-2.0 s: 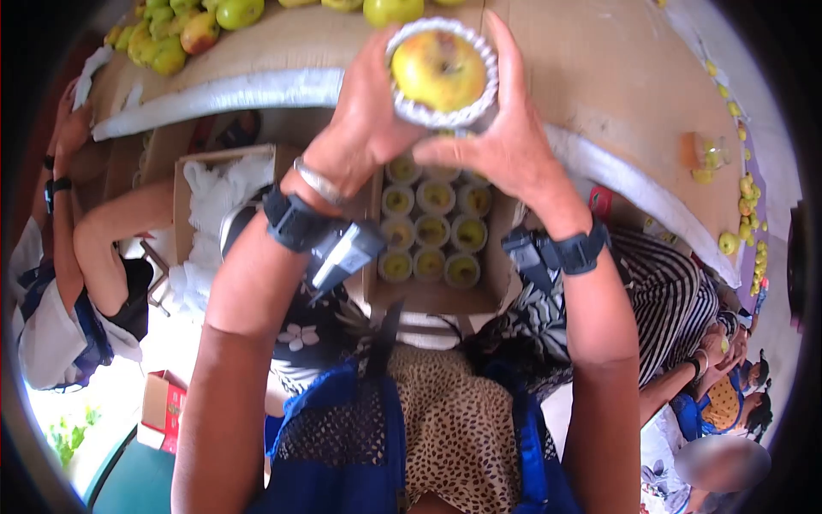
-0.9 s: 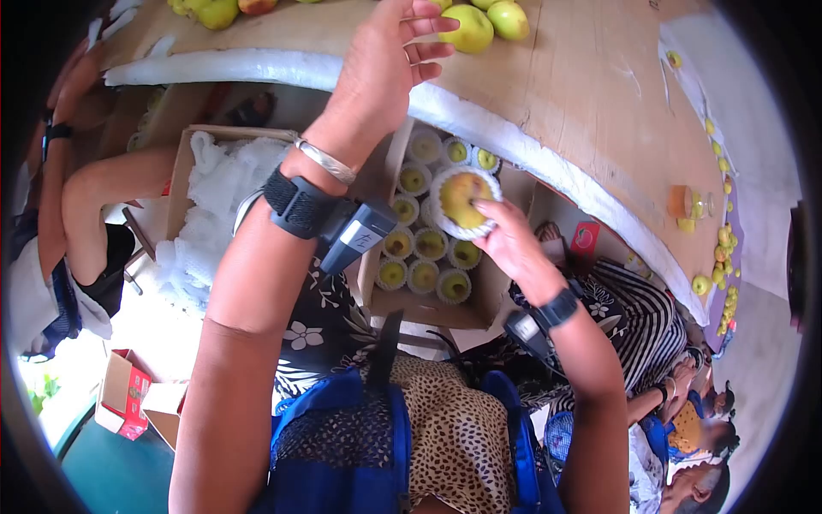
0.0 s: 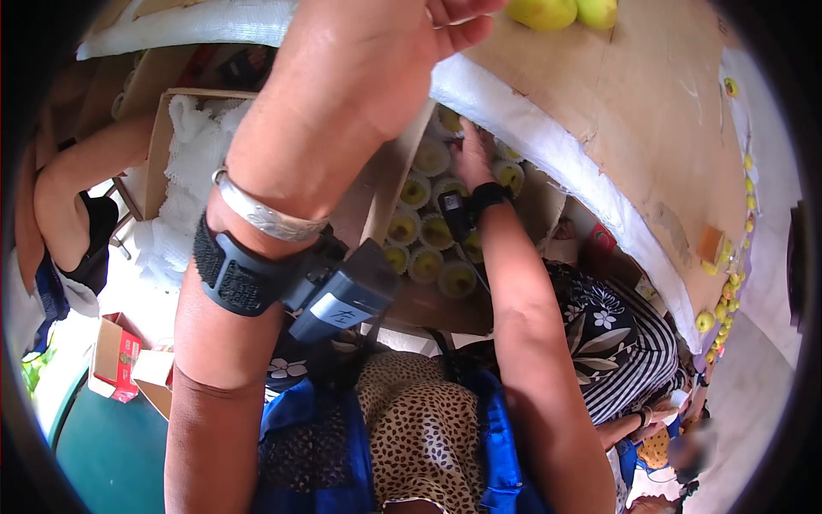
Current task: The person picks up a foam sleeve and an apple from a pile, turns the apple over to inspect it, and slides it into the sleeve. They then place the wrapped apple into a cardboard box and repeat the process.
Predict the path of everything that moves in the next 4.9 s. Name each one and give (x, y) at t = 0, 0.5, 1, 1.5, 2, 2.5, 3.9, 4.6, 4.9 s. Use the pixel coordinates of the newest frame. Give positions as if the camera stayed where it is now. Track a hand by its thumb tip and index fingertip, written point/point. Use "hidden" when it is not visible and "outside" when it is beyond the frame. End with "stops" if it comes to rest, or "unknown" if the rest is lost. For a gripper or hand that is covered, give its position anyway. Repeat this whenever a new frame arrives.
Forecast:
white foam net sleeve: hidden hidden hidden hidden hidden (176, 251) (647, 170) (655, 168) (652, 145)
left hand: outside outside outside (315, 48)/(300, 18) (182, 260)/(157, 248) (189, 252)/(185, 249) (629, 156)/(649, 123) (653, 126)/(649, 109) (633, 100)/(633, 67)
right hand: (464, 118)/(473, 122) (460, 115)/(471, 121) (401, 270)/(393, 243) (514, 232)/(508, 198) (553, 211)/(537, 182) (537, 210)/(521, 183) (672, 156)/(685, 157) (663, 144)/(693, 130) (690, 141)/(693, 122)

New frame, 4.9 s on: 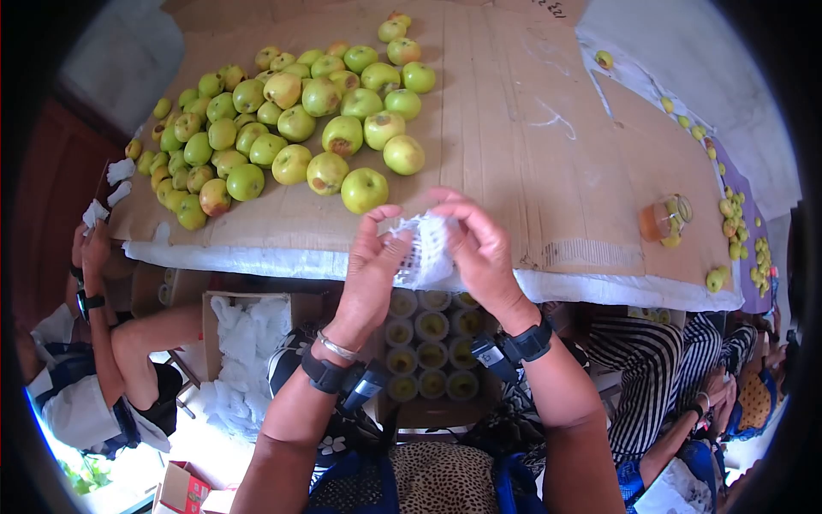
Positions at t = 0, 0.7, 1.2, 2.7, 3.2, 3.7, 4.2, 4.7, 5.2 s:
white foam net sleeve: (423, 251) (416, 216) (428, 217) (424, 226) (422, 243) (413, 225) (473, 266) (368, 264) (315, 211)
left hand: (402, 235)/(400, 212) (377, 216)/(372, 194) (427, 243)/(393, 187) (413, 231)/(373, 188) (388, 224)/(373, 194) (376, 214)/(366, 195) (436, 275)/(419, 197) (375, 253)/(370, 223) (335, 231)/(316, 199)
right hand: (441, 227)/(434, 215) (446, 218)/(438, 211) (446, 217)/(443, 208) (463, 206)/(462, 182) (465, 201)/(467, 185) (451, 205)/(443, 205) (451, 238)/(436, 247) (404, 209)/(409, 183) (355, 207)/(381, 171)

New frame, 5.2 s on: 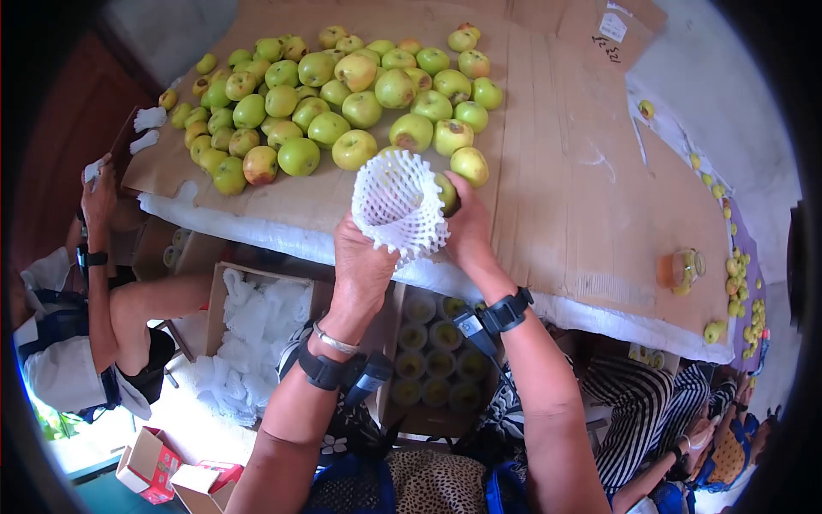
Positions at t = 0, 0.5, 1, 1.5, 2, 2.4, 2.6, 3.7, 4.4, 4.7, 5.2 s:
green apple with a brown blemish: (441, 193) (539, 228) (529, 254) (527, 232) (526, 235) (531, 229) (516, 226) (489, 222) (509, 208) (502, 210) (472, 244)
white foam net sleeve: (399, 204) (465, 227) (505, 249) (517, 213) (511, 213) (520, 213) (513, 209) (493, 204) (512, 212) (510, 220) (484, 254)
left hand: (417, 229)/(402, 192) (443, 242)/(439, 212) (497, 259)/(505, 224) (499, 239)/(492, 222) (498, 244)/(500, 236) (522, 271)/(499, 214) (513, 253)/(491, 199) (482, 244)/(469, 200) (497, 256)/(509, 242) (512, 278)/(514, 258) (446, 203)/(466, 188)
right hand: (420, 208)/(449, 178) (550, 253)/(542, 201) (535, 285)/(536, 229) (517, 259)/(546, 211) (510, 254)/(538, 210) (511, 243)/(550, 213) (503, 242)/(541, 211) (492, 251)/(521, 212) (512, 241)/(509, 216) (519, 240)/(505, 215) (489, 263)/(479, 233)

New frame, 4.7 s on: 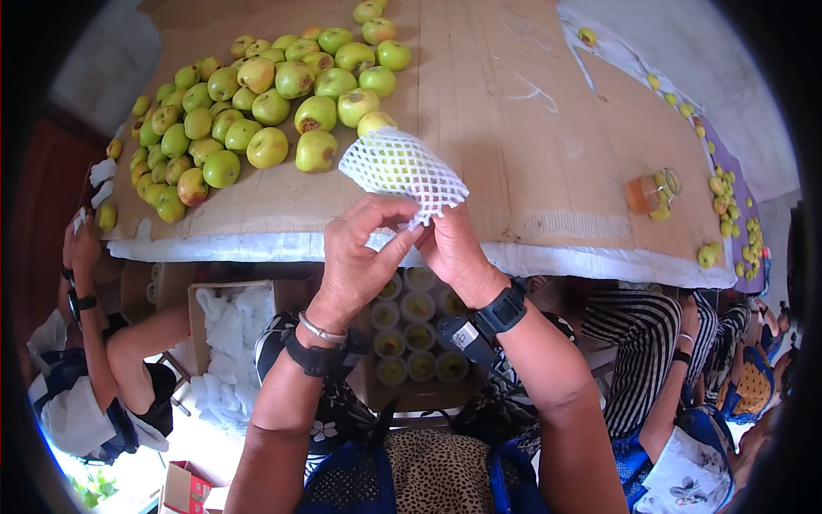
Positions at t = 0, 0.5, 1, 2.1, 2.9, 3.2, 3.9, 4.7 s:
green apple with a brown blemish: (392, 164) (366, 208) (369, 215) (382, 220) (383, 222) (370, 217) (390, 237) (347, 203)
white foam net sleeve: (403, 172) (381, 215) (379, 221) (391, 225) (392, 224) (385, 217) (384, 249) (345, 214)
left hand: (418, 233)/(413, 211) (318, 174)/(348, 153) (328, 182)/(356, 171) (341, 185)/(364, 174) (343, 180)/(368, 177) (343, 183)/(358, 180) (380, 206)/(390, 208) (302, 188)/(332, 175)
right hand: (419, 190)/(406, 169) (388, 223)/(379, 194) (374, 232)/(391, 194) (396, 239)/(407, 203) (402, 242)/(403, 203) (389, 238)/(395, 184) (378, 251)/(395, 200) (377, 237)/(383, 195)

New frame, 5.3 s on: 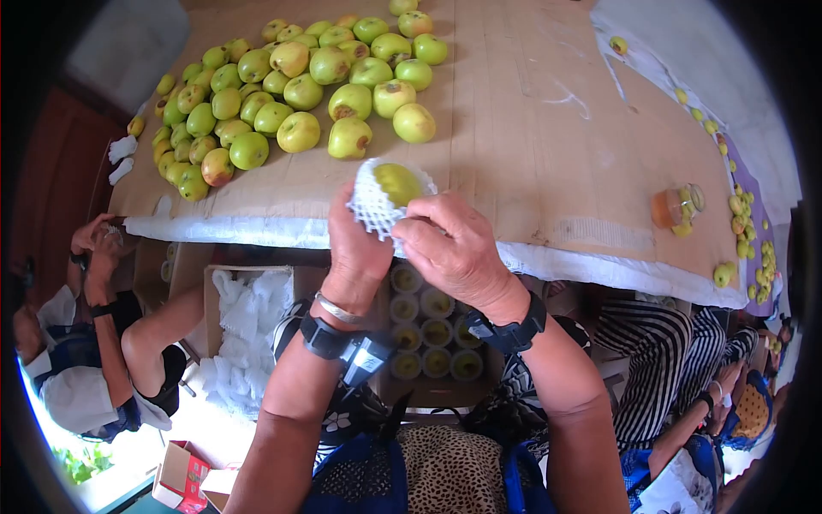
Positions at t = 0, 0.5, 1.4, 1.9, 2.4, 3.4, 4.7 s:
green apple with a brown blemish: (392, 190) (385, 191) (406, 199) (419, 204) (412, 236) (352, 350) (433, 245)
white foam net sleeve: (383, 203) (380, 207) (407, 206) (418, 209) (410, 238) (356, 349) (433, 249)
left hand: (353, 181)/(383, 166) (339, 173)/(378, 149) (375, 171)/(404, 169) (381, 180)/(415, 176) (366, 171)/(417, 166) (389, 219)/(425, 230) (316, 221)/(332, 217)
right hand: (406, 242)/(408, 230) (408, 238)/(446, 158) (399, 253)/(460, 134) (390, 254)/(435, 153) (394, 248)/(422, 172) (425, 276)/(425, 253) (446, 237)/(453, 241)

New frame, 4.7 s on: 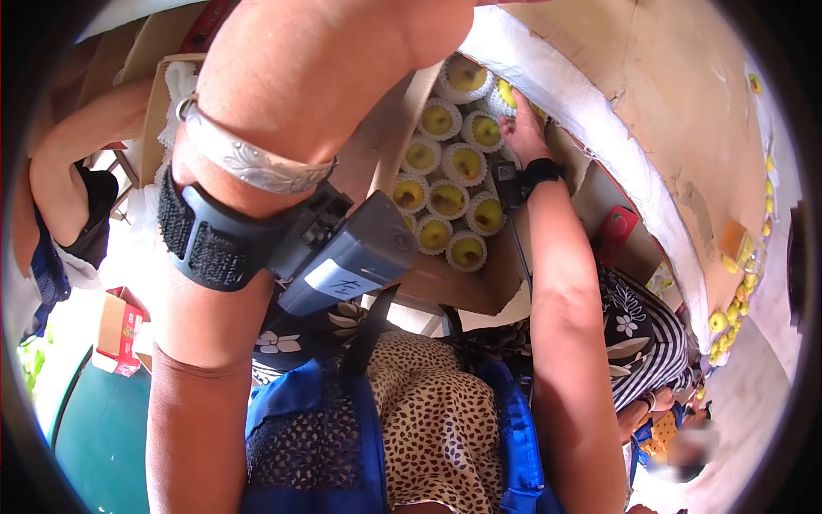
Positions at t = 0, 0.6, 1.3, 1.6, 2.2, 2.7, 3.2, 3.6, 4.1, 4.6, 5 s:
green apple with a brown blemish: (511, 94) (512, 94) (502, 98) (499, 96) (497, 103) (497, 103) (497, 103) (497, 103) hidden hidden hidden
white foam net sleeve: hidden hidden hidden hidden hidden hidden hidden (235, 165) (254, 144) (194, 252) (743, 266)
right hand: (513, 93)/(514, 102) (514, 91)/(511, 100) (512, 97)/(507, 105) (511, 95)/(505, 104) (535, 109)/(526, 117) (490, 241)/(473, 199) (533, 167)/(522, 119) (520, 158)/(511, 113) (524, 171)/(516, 134) (584, 216)/(561, 164) (756, 280)/(746, 231)

